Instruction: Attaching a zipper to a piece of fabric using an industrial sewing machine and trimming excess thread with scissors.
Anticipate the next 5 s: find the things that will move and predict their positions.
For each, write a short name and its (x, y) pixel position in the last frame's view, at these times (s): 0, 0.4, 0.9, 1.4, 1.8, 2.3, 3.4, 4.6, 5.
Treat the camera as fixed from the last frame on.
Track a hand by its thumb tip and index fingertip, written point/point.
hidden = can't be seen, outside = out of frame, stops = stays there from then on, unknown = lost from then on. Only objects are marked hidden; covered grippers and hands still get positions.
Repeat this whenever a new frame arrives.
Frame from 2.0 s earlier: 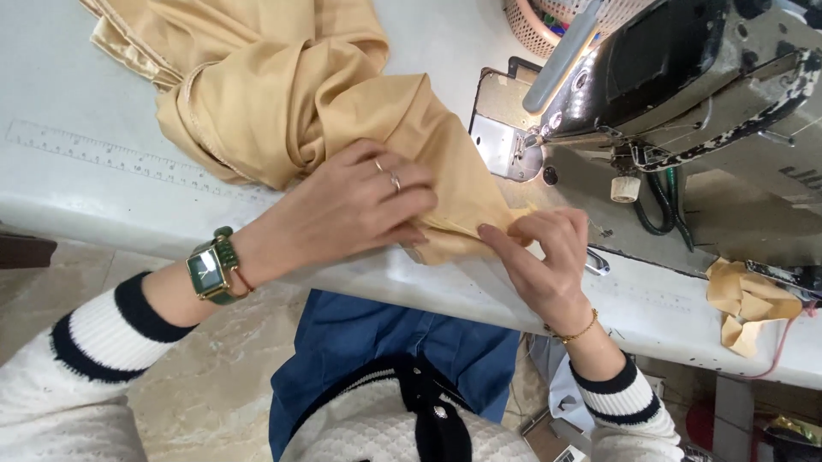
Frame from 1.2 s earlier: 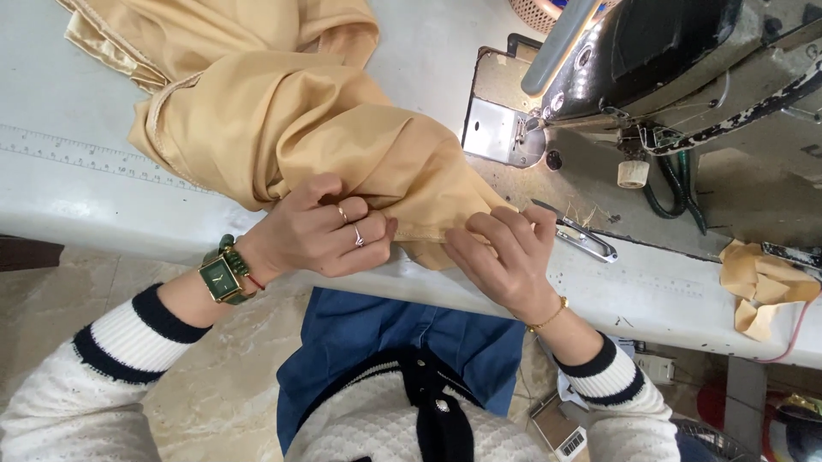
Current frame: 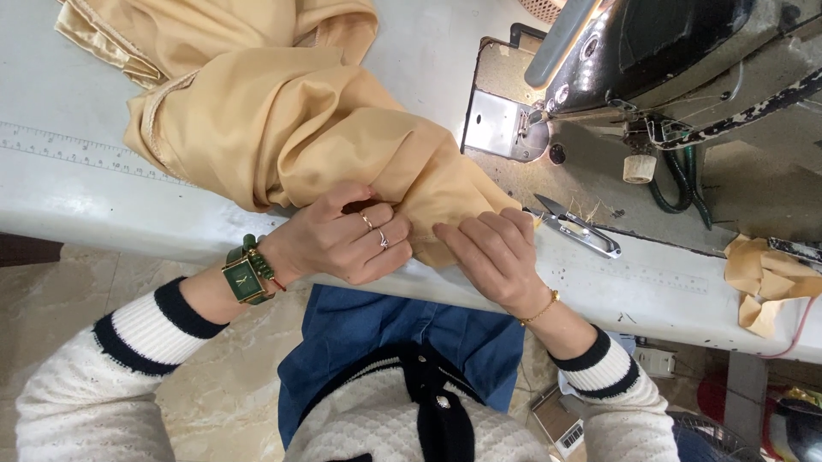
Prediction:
left hand: (409, 230)/(386, 244) (417, 198)/(408, 198) (422, 209)/(398, 212) (437, 213)/(411, 217) (430, 198)/(405, 210) (457, 255)/(434, 212) (408, 206)/(395, 212) (374, 210)/(370, 217) (396, 172)/(379, 183)
right hand: (444, 226)/(444, 230) (457, 227)/(457, 236) (452, 229)/(452, 235) (451, 229)/(448, 234) (449, 220)/(455, 232) (469, 203)/(457, 215) (515, 218)/(515, 233) (541, 238)/(543, 255) (540, 234)/(555, 235)

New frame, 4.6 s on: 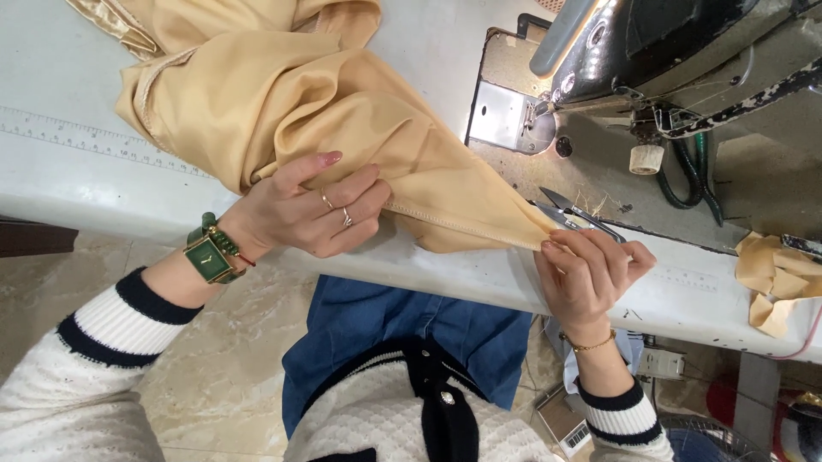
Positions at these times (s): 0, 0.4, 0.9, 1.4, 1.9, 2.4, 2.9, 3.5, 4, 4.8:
golden satin garment with zipper: (308, 115) (306, 105) (304, 93) (320, 99) (325, 99) (313, 102) (323, 106) (308, 106) (314, 110) (358, 89)
left hand: (373, 198)/(371, 206) (398, 162)/(381, 172) (389, 154)/(375, 165) (367, 187)/(353, 207) (368, 190)/(351, 208) (367, 194)/(353, 208) (365, 190)/(350, 202) (415, 200)/(413, 205) (392, 208)/(388, 206) (398, 158)/(391, 166)
right hand: (545, 231)/(546, 249) (544, 228)/(559, 228) (532, 230)/(547, 212) (540, 237)/(540, 248) (540, 238)/(540, 249) (541, 236)/(541, 248) (537, 234)/(553, 232) (541, 239)/(540, 244) (549, 240)/(549, 249) (599, 232)/(597, 254)

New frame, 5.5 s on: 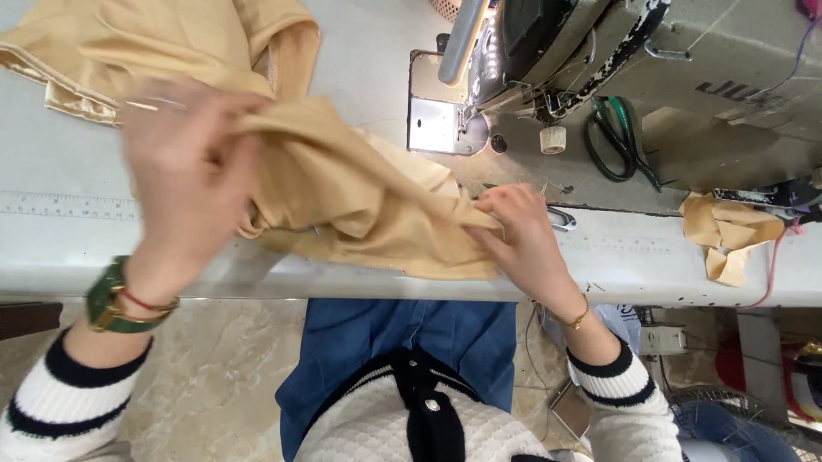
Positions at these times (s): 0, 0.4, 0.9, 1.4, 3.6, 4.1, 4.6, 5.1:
golden satin garment with zipper: (295, 148) (252, 157) (233, 165) (237, 167) (183, 90) (214, 106) (147, 84) (228, 143)
left hand: (236, 124)/(267, 110) (107, 86)/outside (394, 242)/(386, 211) (401, 269)/(368, 266) unknown
right hand: (465, 228)/(473, 217) (446, 204)/(449, 210) (416, 173)/(396, 192) (421, 256)/(392, 260) (325, 19)/outside (299, 131)/(316, 111) outside/(303, 44) (447, 202)/(447, 194)

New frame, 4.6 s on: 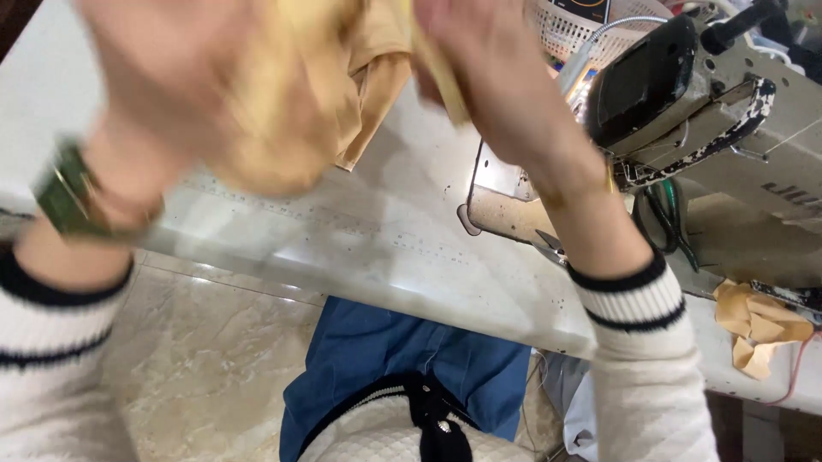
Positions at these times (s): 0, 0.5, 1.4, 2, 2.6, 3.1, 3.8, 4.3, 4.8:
golden satin garment with zipper: (295, 90) (331, 149) (357, 156) (354, 155) (357, 168) (342, 162) (366, 161) stops
large green-handled scissors: (663, 221) (663, 221) (652, 205) (689, 223) (648, 368) (590, 396) (544, 346) (539, 333) (526, 339)
right hand: (422, 40)/(442, 86) (504, 240)/(504, 234) (654, 216)/(668, 201) (686, 254)/(716, 223) (639, 430)/(659, 379) (611, 450)/(558, 410) (560, 381)/(507, 328) (538, 367)/(514, 314) (527, 369)/(498, 333)

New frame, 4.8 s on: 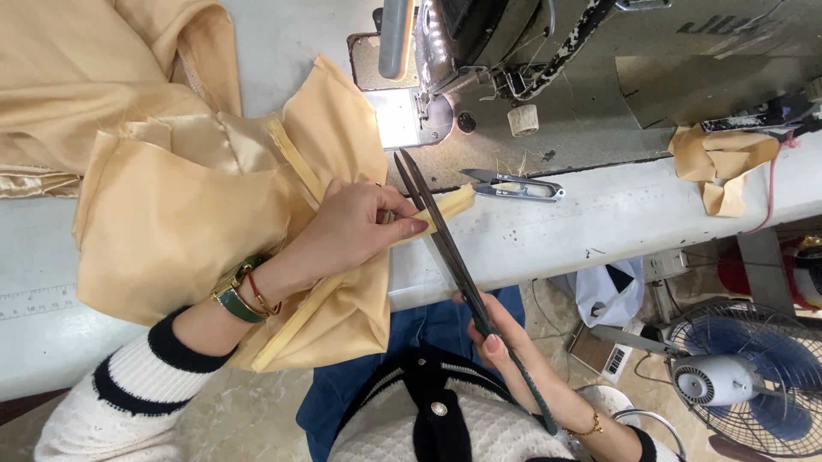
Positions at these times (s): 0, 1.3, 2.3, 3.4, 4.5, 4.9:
golden satin garment with zipper: (212, 193) (187, 184) (177, 192) stops
large green-handled scissors: (477, 308) (513, 303) (521, 306) (520, 317) (515, 323) (515, 322)
yellow zipper end piece: hidden (438, 162) (439, 164) (442, 182) (429, 201) (430, 196)
left hand: (430, 226)/(420, 234) (374, 158)/(398, 176) (433, 158)/(412, 163) (448, 196)/(451, 185) (431, 220)/(445, 204) (434, 215)/(446, 201)
right hand: (490, 335)/(458, 296) (542, 344)/(495, 319) (554, 343)/(501, 320) (567, 366)/(497, 305) (572, 367)/(494, 314) (567, 372)/(496, 311)

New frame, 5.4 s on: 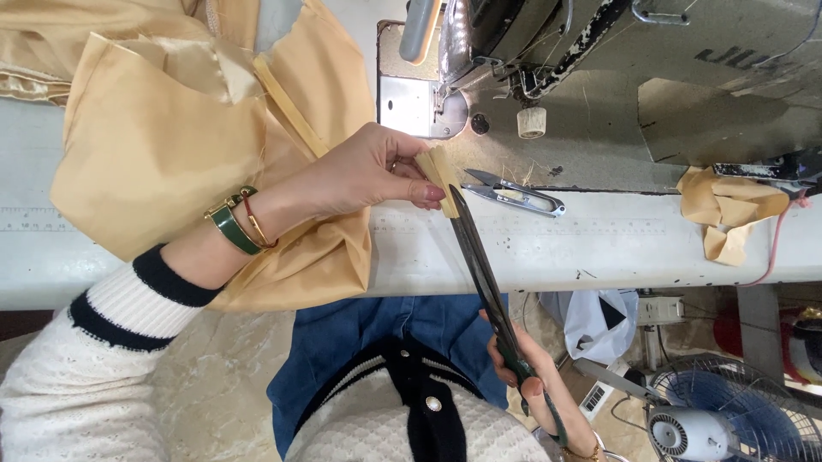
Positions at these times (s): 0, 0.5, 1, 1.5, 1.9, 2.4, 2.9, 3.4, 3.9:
large green-handled scissors: (501, 327) (500, 327) (504, 329) (504, 329) (500, 327) (501, 326) (500, 326) (570, 290) (587, 262)
yellow zipper end piece: (441, 180) (439, 180) (432, 163) (431, 186) (444, 178) (448, 177) (446, 173) stops
left hand: (444, 199)/(448, 193) (441, 200)/(452, 188) (429, 167)/(430, 175) (430, 182)/(428, 193) (438, 197)/(443, 192) (442, 175)/(444, 189) (442, 197)/(451, 185) (408, 157)/(421, 154) (394, 158)/(401, 153)
right hand: (539, 378)/(484, 312) (530, 385)/(485, 308) (533, 384)/(493, 308) (532, 376)/(487, 307) (530, 377)/(483, 308) (526, 374)/(487, 308) (522, 369)/(483, 309) (545, 327)/(565, 274) (581, 288)/(573, 233)

